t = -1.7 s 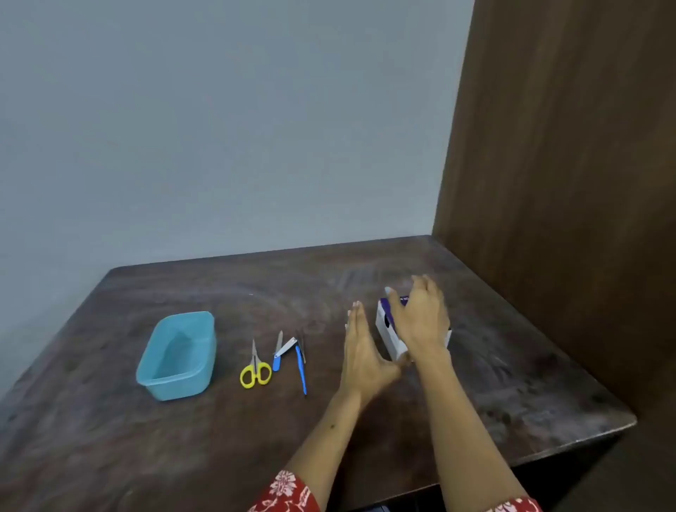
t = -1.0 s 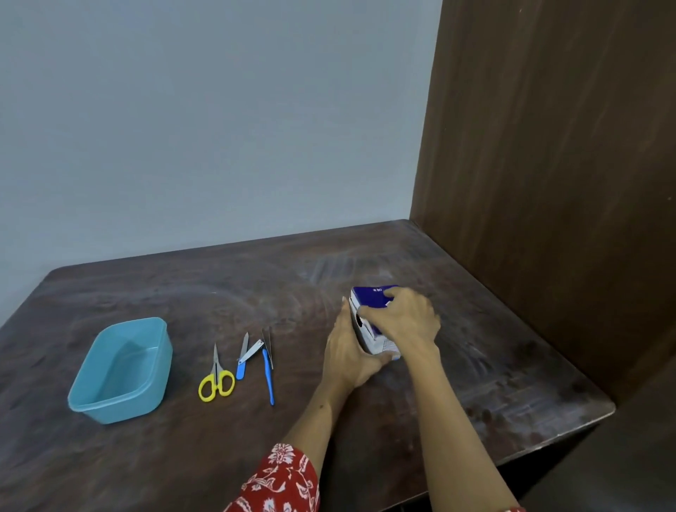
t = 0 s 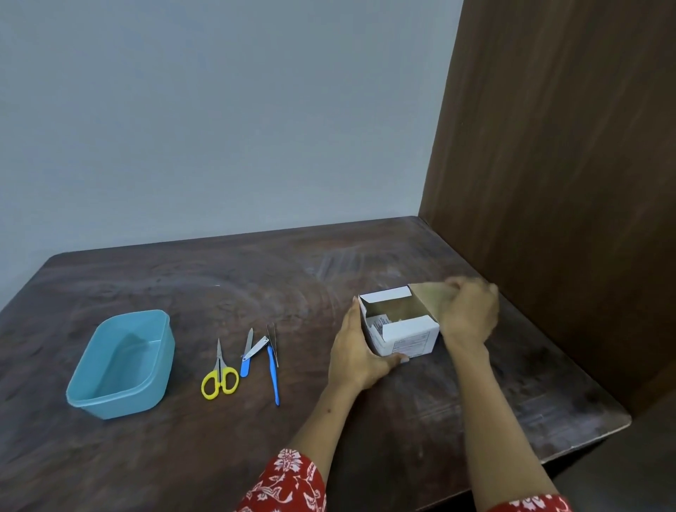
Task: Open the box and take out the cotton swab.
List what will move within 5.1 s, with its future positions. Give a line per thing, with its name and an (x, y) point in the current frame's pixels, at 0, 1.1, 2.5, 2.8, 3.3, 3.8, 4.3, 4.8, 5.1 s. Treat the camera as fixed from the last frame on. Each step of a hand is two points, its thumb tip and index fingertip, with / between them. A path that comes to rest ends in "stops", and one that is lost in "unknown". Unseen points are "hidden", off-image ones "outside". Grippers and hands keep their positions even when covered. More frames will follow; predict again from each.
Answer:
white cotton swab pad: hidden hidden hidden hidden hidden hidden hidden (379, 286) (317, 315)
left hand: (409, 360)/(356, 296) (406, 356)/(354, 297) (406, 357)/(353, 298) (406, 356)/(358, 299) (407, 359)/(357, 297) (407, 359)/(357, 297) (401, 352)/(366, 300) (377, 354)/(329, 297) (282, 380)/(278, 343)
right hand: (458, 294)/(449, 283) (400, 303)/(400, 291) (377, 313)/(376, 306) (382, 298)/(380, 299) (483, 267)/(509, 271) (408, 275)/(411, 270) (376, 316)/(373, 311) (382, 291)/(374, 278) (322, 318)/(324, 309)

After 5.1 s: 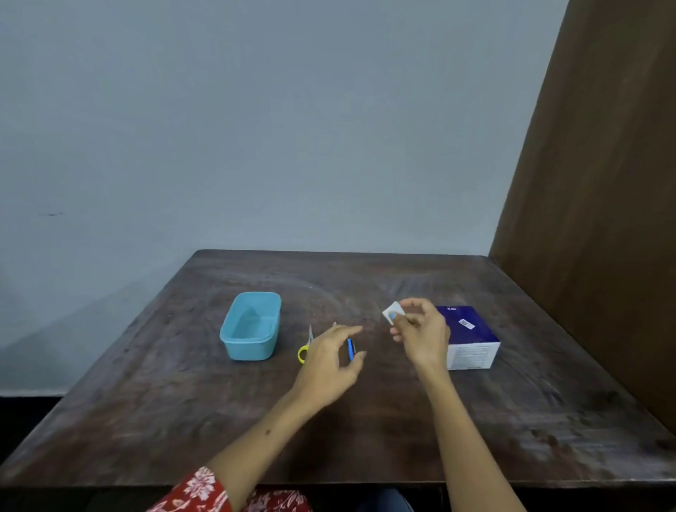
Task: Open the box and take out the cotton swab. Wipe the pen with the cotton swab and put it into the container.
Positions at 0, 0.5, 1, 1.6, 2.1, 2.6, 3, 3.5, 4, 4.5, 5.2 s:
white cotton swab pad: (393, 311) hidden hidden hidden (341, 310) (346, 312) (328, 317) (332, 315) (340, 310) (334, 317) (341, 312)
blue pen: (351, 349) (347, 357) (346, 345) (332, 305) (330, 315) (334, 319) (331, 316) (334, 317) (340, 321) stops
left hand: (363, 352)/(361, 326) (313, 378)/(318, 361) (328, 352)/(333, 343) (332, 322)/(333, 305) (330, 328)/(332, 317) (336, 336)/(334, 325) (327, 337)/(331, 324) (327, 338)/(332, 322) (331, 337)/(336, 324) (325, 338)/(334, 323) (318, 339)/(329, 324)
right hand: (397, 314)/(399, 307) (355, 348)/(354, 354) (349, 346)/(346, 354) (337, 317)/(335, 305) (341, 310)/(344, 308) (353, 316)/(350, 309) (335, 323)/(333, 316) (335, 320)/(337, 312) (341, 316)/(342, 310) (333, 320)/(335, 316) (340, 318)/(342, 312)

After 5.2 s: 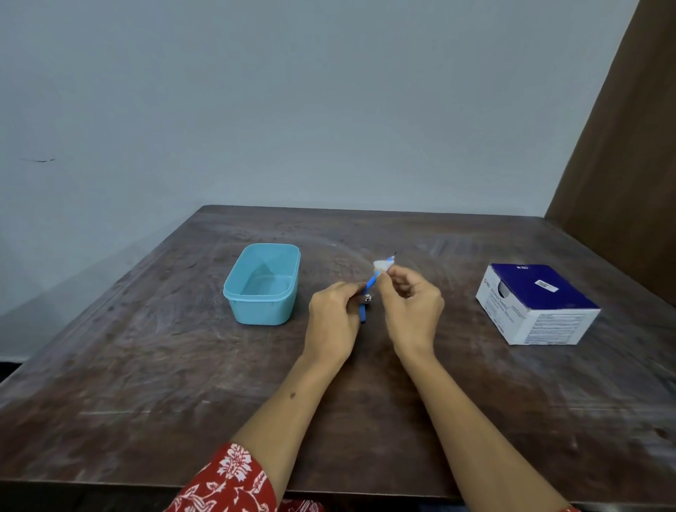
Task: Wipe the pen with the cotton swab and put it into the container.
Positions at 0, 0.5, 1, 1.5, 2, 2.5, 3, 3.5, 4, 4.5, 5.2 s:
white cotton swab pad: (382, 265) (379, 270) (389, 262) (367, 275) (379, 269) hidden hidden hidden hidden hidden hidden
blue pen: (375, 278) (378, 275) (384, 272) (373, 268) (385, 266) (360, 282) stops
left hand: (352, 300)/(365, 281) (362, 295)/(369, 280) (365, 297)/(374, 284) (354, 295)/(365, 281) (365, 293)/(374, 276) (350, 269)/(350, 261) (349, 268)/(348, 257) (355, 272)/(357, 262) stops
right hand: (381, 272)/(383, 266) (377, 274)/(380, 273) (387, 268)/(388, 264) (366, 275)/(367, 271) (380, 269)/(380, 265) (362, 297)/(363, 293) (360, 295)/(361, 289) (366, 297)/(366, 297) stops

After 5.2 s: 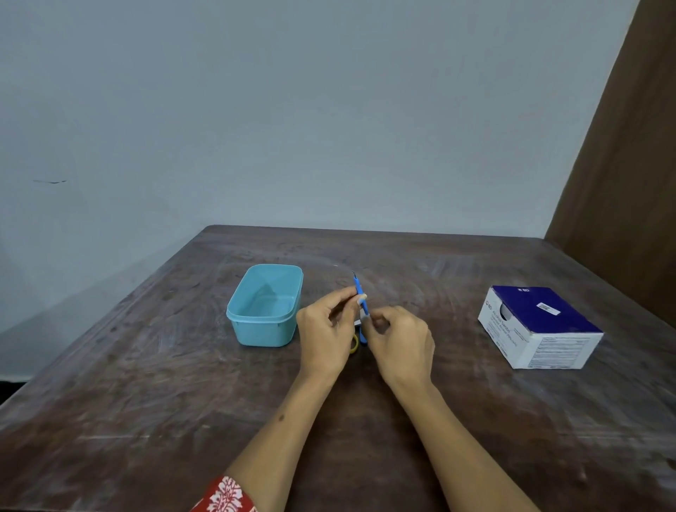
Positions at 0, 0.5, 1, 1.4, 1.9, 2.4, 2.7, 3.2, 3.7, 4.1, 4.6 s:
white cotton swab pad: hidden hidden hidden (372, 298) (377, 295) (374, 298) (393, 287) (390, 289) (383, 293) (383, 293) (374, 300)
blue pen: (362, 300) (361, 297) (354, 291) (370, 294) (377, 301) (376, 298) (384, 305) (376, 304) (375, 302) (381, 299) (380, 292)
left hand: (357, 297)/(360, 286) (355, 294)/(356, 283) (354, 294)/(356, 289) (364, 308)/(370, 298) (369, 313)/(378, 306) (364, 312)/(373, 304) (376, 320)/(380, 308) (359, 315)/(367, 304) (355, 318)/(366, 306) (366, 318)/(374, 306) (363, 318)/(372, 312)
right hand: (366, 316)/(367, 317) (363, 315)/(363, 310) (369, 315)/(368, 317) (377, 300)/(374, 288) (377, 294)/(380, 287) (373, 293)/(376, 295) (392, 285)/(392, 287) (390, 286)/(390, 286) (382, 295)/(382, 292) (381, 292)/(382, 292) (372, 296)/(372, 300)

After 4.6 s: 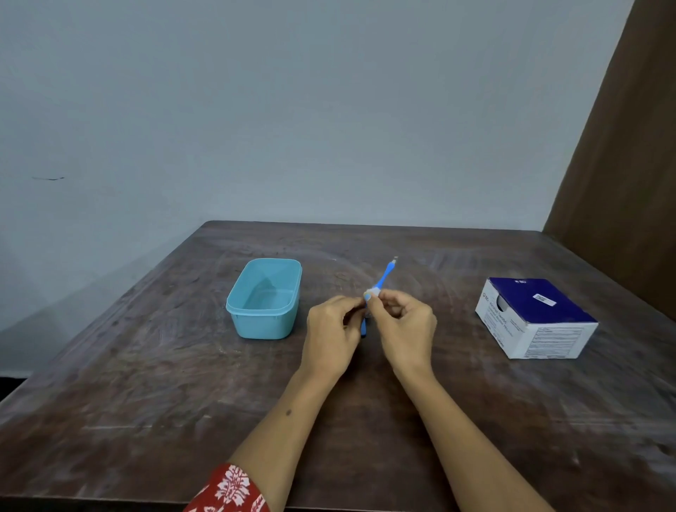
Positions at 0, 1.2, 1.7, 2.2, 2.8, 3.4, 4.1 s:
white cotton swab pad: (372, 292) (383, 284) (374, 291) (379, 287) (370, 294) (386, 283) (385, 285)
right hand: (369, 289)/(370, 292) (382, 284)/(384, 282) (373, 290)/(374, 288) (376, 287)/(382, 289) (368, 292)/(370, 293) (385, 282)/(384, 285) (384, 285)/(384, 287)

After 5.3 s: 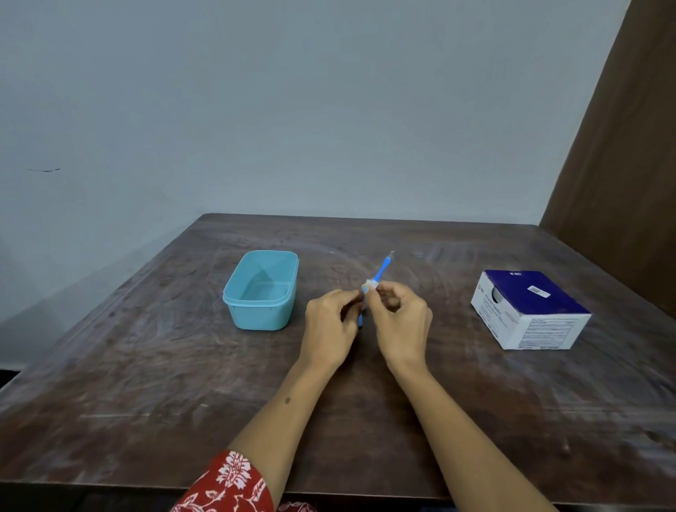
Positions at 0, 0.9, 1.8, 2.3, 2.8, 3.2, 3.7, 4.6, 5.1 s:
white cotton swab pad: (370, 285) (368, 283) (367, 283) (375, 277) (376, 277) (400, 267) (396, 270) (383, 274) (368, 277)
blue pen: (375, 280) (372, 280) (371, 279) (373, 281) (377, 280) (378, 282) (356, 277) (369, 279) (369, 279)
left hand: (357, 304)/(368, 294) (355, 304)/(365, 292) (350, 303)/(361, 291) (359, 301)/(367, 290) (359, 302)/(358, 276) (351, 300)/(360, 285) (342, 296)/(348, 282) (360, 301)/(364, 286) (358, 300)/(363, 285)
right hand: (370, 281)/(371, 284) (367, 282)/(367, 283) (366, 282)/(366, 281) (374, 278)/(373, 276) (374, 279)/(374, 275) (397, 265)/(399, 265) (395, 271)/(392, 265) (384, 277)/(387, 273) (376, 278)/(375, 271)

